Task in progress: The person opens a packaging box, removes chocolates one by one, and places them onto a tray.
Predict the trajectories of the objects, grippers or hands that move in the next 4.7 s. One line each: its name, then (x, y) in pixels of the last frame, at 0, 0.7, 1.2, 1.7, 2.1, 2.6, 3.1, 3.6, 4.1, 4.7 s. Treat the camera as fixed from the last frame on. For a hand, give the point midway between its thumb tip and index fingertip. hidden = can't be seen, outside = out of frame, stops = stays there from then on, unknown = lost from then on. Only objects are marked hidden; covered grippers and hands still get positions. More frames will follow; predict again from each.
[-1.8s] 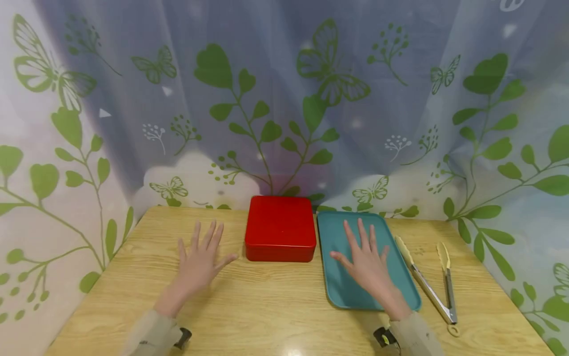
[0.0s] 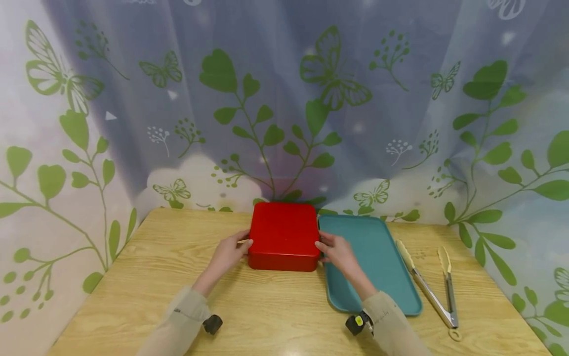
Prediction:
red square box with compartments: (284, 249) (286, 262) (288, 273) (289, 286) stops
red square lid: (284, 229) (286, 241) (287, 251) (289, 263) (289, 264) (289, 264) (289, 263) (289, 262) (290, 259) (291, 252)
left hand: (254, 233) (255, 246) (254, 256) (254, 267) (249, 259) (250, 244) (252, 250) (253, 250) (253, 246) (256, 237)
right hand: (316, 234) (319, 247) (322, 257) (324, 269) (327, 264) (329, 244) (325, 250) (324, 251) (326, 247) (327, 239)

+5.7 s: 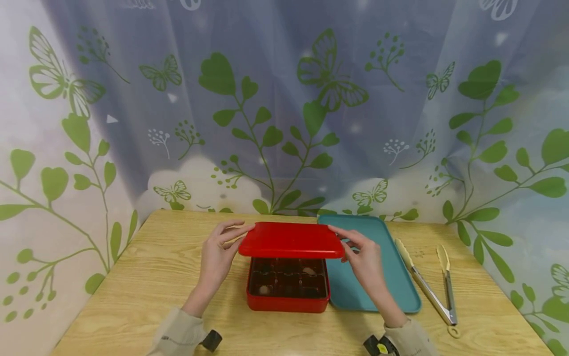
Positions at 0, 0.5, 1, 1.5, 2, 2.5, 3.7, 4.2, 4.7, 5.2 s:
red square lid: (292, 240) (292, 230) (291, 245) (281, 244) (234, 245) (195, 256) (183, 273) (188, 273) stops
left hand: (252, 230) (253, 232) (255, 237) (245, 237) (203, 242) (166, 253) (154, 267) (159, 267) (183, 242) (232, 239)
right hand: (332, 232) (329, 232) (327, 238) (319, 240) (274, 242) (235, 250) (223, 266) (218, 259) (250, 232) (329, 219)

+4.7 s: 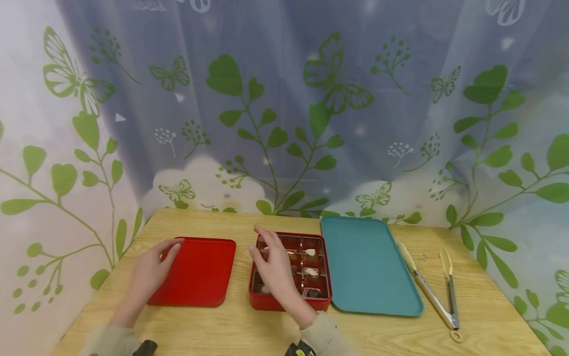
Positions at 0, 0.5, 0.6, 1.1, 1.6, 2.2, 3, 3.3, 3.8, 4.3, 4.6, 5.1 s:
metal tongs with yellow tips: (438, 290) (438, 290) (438, 290) (438, 290) (437, 291) (441, 290) (425, 258) (410, 251) (371, 240) (340, 230) (326, 221) (297, 213)
left hand: (187, 240) (235, 238) (242, 240) (256, 249) (262, 251) stops
right hand: (253, 232) (332, 220) (349, 222) (420, 244) (427, 261) (430, 266) (407, 236) (389, 229) (342, 227) (310, 226) (296, 223) (280, 226)

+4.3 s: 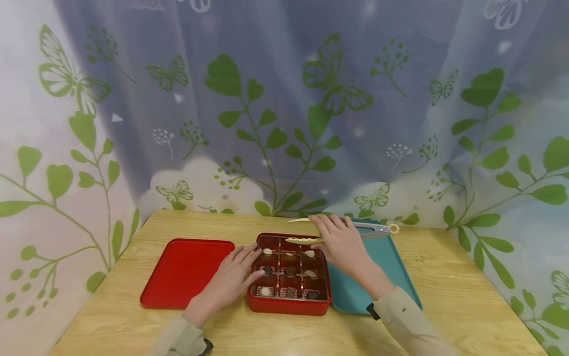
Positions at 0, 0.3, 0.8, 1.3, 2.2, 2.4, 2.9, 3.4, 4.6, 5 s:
metal tongs with yellow tips: (340, 231) (326, 223) (297, 214) (284, 216) (316, 218) (329, 213) (368, 211) (375, 222) (354, 220) (327, 219)
white chocolate: (268, 251) (268, 251) (268, 251) (270, 247) (274, 239) (284, 230) (324, 220) (335, 231) hidden hidden
right hand: (309, 227) (295, 225) (279, 227) (270, 232) (290, 226) (302, 218) (337, 212) (344, 222) (320, 223) (302, 230)

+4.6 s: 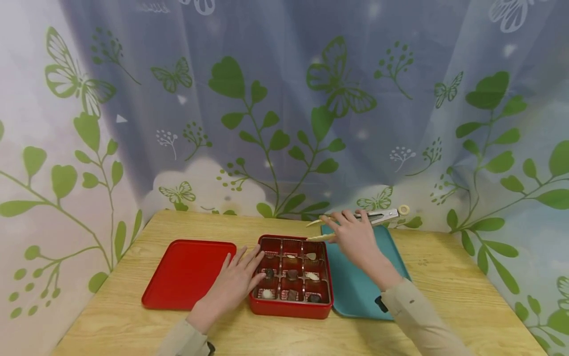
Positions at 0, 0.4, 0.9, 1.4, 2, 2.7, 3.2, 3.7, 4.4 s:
metal tongs with yellow tips: (357, 222) (329, 221) (312, 223) (314, 226) (347, 227) (401, 226) (400, 231) (404, 228) (367, 218)
white chocolate: (291, 256) (291, 256) (291, 254) (290, 252) (303, 237) (359, 227) (358, 236) stops
right hand: (322, 225) (304, 232) (297, 238) (295, 239) (316, 227) (366, 220) (365, 229) (367, 222) (332, 224)

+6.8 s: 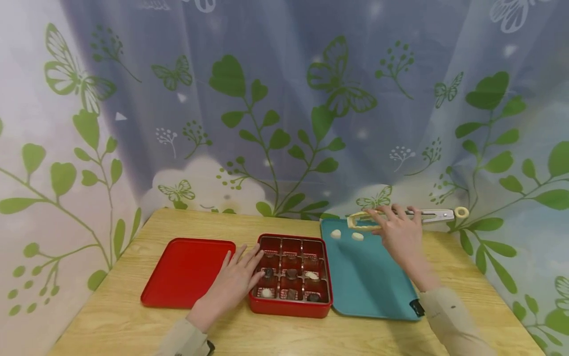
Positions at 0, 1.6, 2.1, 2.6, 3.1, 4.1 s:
metal tongs with yellow tips: (405, 219) (419, 231) (371, 224) (310, 224) (283, 229) (321, 228)
white chocolate: (353, 222) (380, 239) stops
dark chocolate: (269, 272) (269, 272) (269, 272) (269, 272) (269, 272) (274, 250)
right hand: (366, 215) (376, 222) (333, 224) (289, 236) (273, 249) (296, 235)

